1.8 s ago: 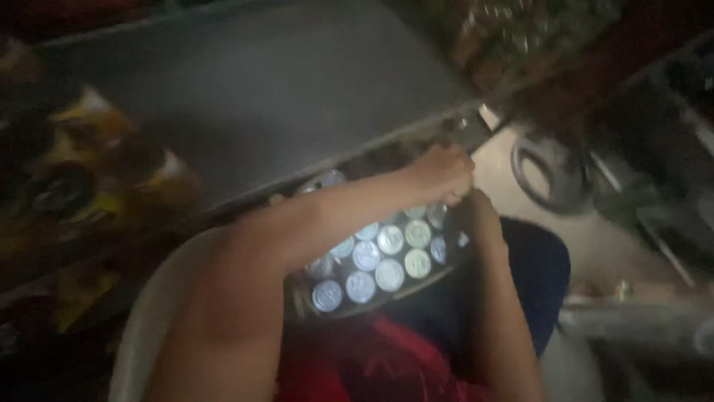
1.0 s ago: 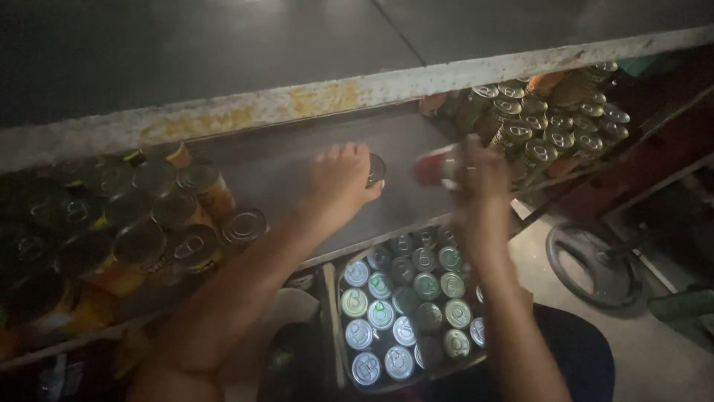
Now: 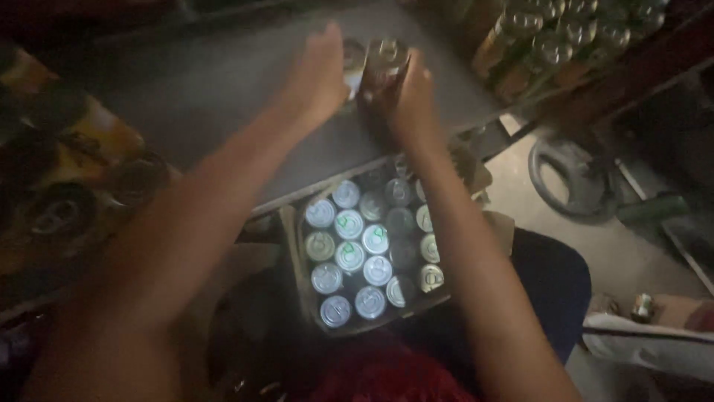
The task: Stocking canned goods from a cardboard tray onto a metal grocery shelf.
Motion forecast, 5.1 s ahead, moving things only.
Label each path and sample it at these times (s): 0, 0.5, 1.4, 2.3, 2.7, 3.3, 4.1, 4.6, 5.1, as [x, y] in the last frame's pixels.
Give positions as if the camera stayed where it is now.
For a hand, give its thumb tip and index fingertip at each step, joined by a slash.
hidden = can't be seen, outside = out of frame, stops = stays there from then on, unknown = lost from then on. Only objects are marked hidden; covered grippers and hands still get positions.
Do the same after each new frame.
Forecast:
red can with white lettering: [413, 267] [413, 267] [413, 267] [413, 267] [413, 267] [413, 267] [413, 267] [418, 281] [417, 287]
yellow and red can: [432, 248] [432, 248] [432, 248] [432, 248] [432, 248] [432, 248] [432, 248] [441, 264] [446, 266]
left hand: [347, 86]/[337, 48] [403, 26]/[395, 33] [421, 50]/[414, 35] [563, 158]/[586, 121] [397, 275]/[406, 253] [405, 295]/[413, 264] [394, 291]/[414, 262] [397, 300]/[419, 259] [394, 293]/[409, 262]
right hand: [374, 85]/[399, 54] [454, 54]/[453, 31] [439, 58]/[450, 40] [502, 194]/[510, 176] [441, 270]/[439, 256] [430, 276]/[444, 255] [432, 268]/[443, 242] [423, 282]/[448, 247] [437, 284]/[459, 257]

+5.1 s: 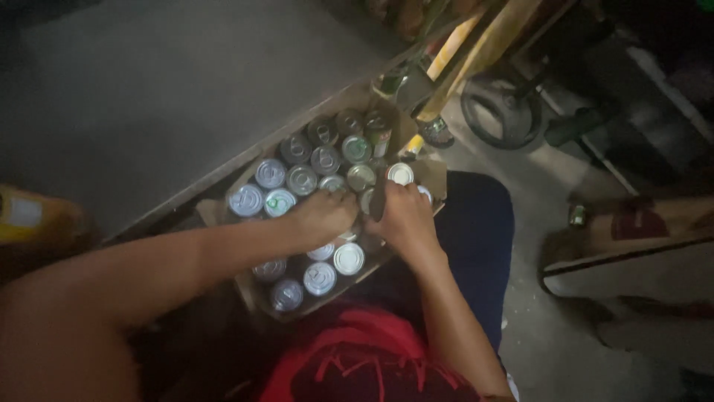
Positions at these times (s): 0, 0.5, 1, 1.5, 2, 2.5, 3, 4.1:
red can with white lettering: [348, 229] [344, 214] [346, 213] [350, 51] [287, 0] outside outside outside
yellow and red can: [371, 202] [372, 189] [377, 190] [406, 55] [335, 11] outside outside outside
left hand: [335, 241]/[345, 208] [337, 230]/[350, 191] [333, 235]/[339, 208] [355, 93]/[330, 26] [302, 36]/outside [299, 19]/outside outside outside
right hand: [372, 223]/[390, 193] [373, 210]/[390, 172] [369, 209]/[385, 172] [397, 86]/[441, 27] [323, 33]/outside [329, 14]/outside outside outside

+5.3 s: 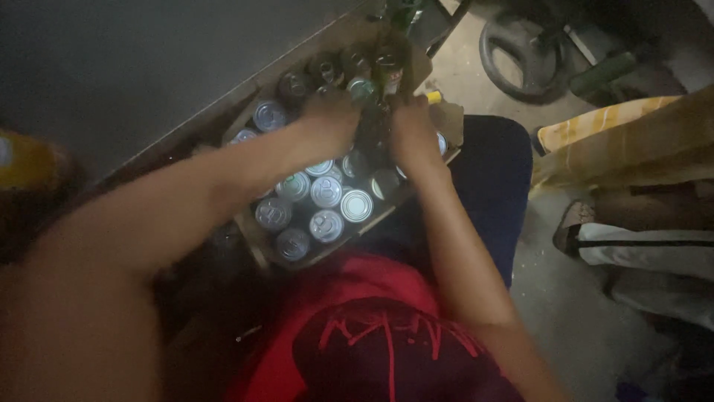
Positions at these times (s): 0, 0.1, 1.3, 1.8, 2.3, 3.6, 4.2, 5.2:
brown can with gold lid: hidden hidden [440, 11] outside outside hidden hidden hidden
left hand: [345, 128]/[352, 110] [345, 135]/[349, 125] [390, 44]/outside outside outside outside outside outside
right hand: [396, 124]/[395, 104] [391, 126]/[384, 106] [413, 46]/outside outside outside outside outside outside

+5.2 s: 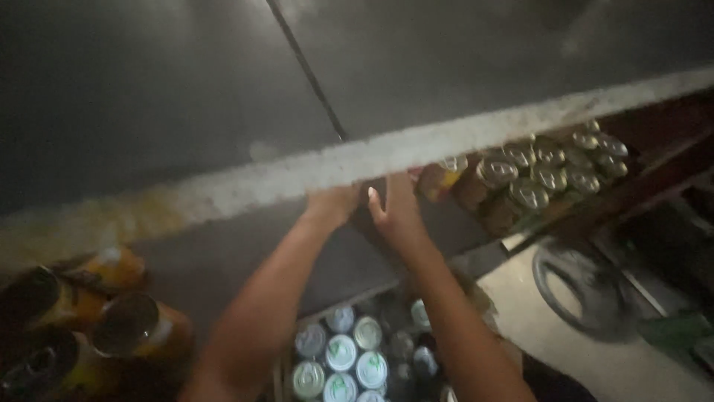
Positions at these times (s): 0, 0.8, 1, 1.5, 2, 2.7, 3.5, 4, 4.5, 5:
dark can with gold lid: outside outside outside hidden hidden [352, 258] [347, 214] [363, 163] [370, 162] [370, 162]
dark can with silver lid: outside outside outside hidden hidden [389, 246] [370, 181] [392, 153] [401, 153] [401, 153]
left hand: [362, 187]/[357, 176] [465, 347]/[473, 330] outside/[454, 378] outside outside/[444, 399] [363, 272]/[338, 227] [345, 231]/[326, 209] [357, 178]/[346, 162] [353, 157]/[348, 149] [468, 279]/[469, 245]
right hand: [374, 194]/[380, 183] [507, 367]/[509, 345] [497, 395]/[498, 375] outside/[466, 372] [464, 393]/[473, 377] [380, 261]/[411, 217] [390, 198]/[394, 188] [372, 188]/[389, 165] [371, 192]/[388, 158] [504, 278]/[512, 252]

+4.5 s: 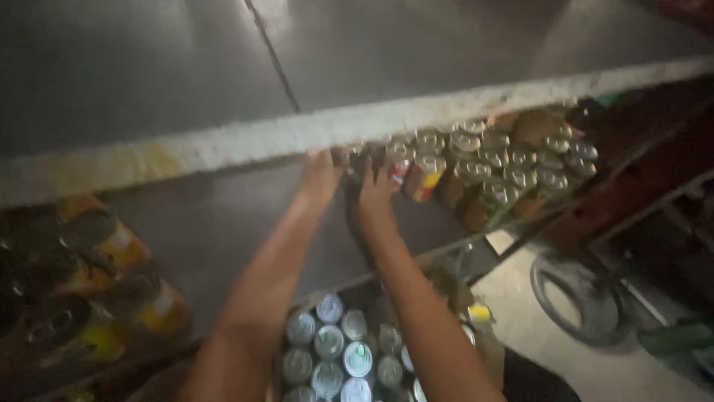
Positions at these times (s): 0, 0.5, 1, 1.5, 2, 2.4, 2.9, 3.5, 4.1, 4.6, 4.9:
white can with green tab: hidden hidden [411, 312] [438, 314] [374, 230] [353, 233] [408, 214] [417, 185] [422, 186] [435, 207] [446, 182]
red can with plain gold end: [453, 343] [453, 343] [455, 336] [463, 317] [431, 229] [388, 235] [438, 216] [446, 192] [457, 192] [473, 214] [493, 220]
left hand: [339, 163]/[335, 155] [430, 252]/[426, 219] [399, 323]/[409, 290] [437, 336]/[428, 292] [381, 238]/[360, 198] [357, 247]/[339, 216] [404, 226]/[395, 194] [409, 188]/[400, 159] [416, 203]/[401, 165] [422, 222]/[419, 181] [430, 180]/[437, 158]
right hand: [355, 192]/[370, 162] [469, 259]/[472, 233] [462, 338]/[470, 317] [453, 323]/[463, 302] [426, 237]/[455, 198] [371, 253]/[406, 211] [421, 226]/[454, 212] [457, 193]/[449, 192] [442, 195]/[469, 169] [464, 226]/[480, 194] [464, 223]/[500, 198]

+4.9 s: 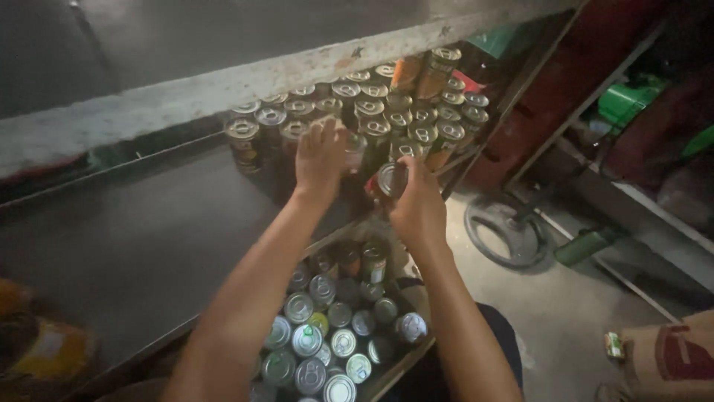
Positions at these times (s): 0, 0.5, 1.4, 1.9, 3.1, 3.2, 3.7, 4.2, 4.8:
white can with green tab: [351, 151] [346, 129] [354, 131] [354, 131] [354, 131] [354, 131] [354, 131] [354, 131] hidden
red can with plain gold end: [388, 183] [366, 182] [338, 168] stops
dark yellow-marked can with silver lid: [322, 288] [322, 288] [322, 288] hidden [296, 220] [289, 213] [309, 196] [323, 162] [313, 174]
reddish can with silver lid: [411, 327] [411, 327] [411, 327] [411, 327] [346, 222] [332, 214] [345, 202] [373, 172] [360, 175]
left hand: [340, 152]/[341, 128] [337, 145]/[353, 100] [303, 177]/[291, 138] [328, 310]/[324, 289] [312, 235]/[281, 195] [304, 225]/[274, 187] [310, 215]/[291, 187] [328, 184]/[304, 159] [336, 226]/[313, 201]
right hand: [373, 191]/[403, 158] [363, 196]/[376, 157] [367, 192]/[380, 153] [377, 260]/[376, 244] [338, 236]/[355, 190] [326, 226]/[337, 183] [335, 213]/[358, 180] [376, 188]/[379, 176] [390, 225]/[398, 213]

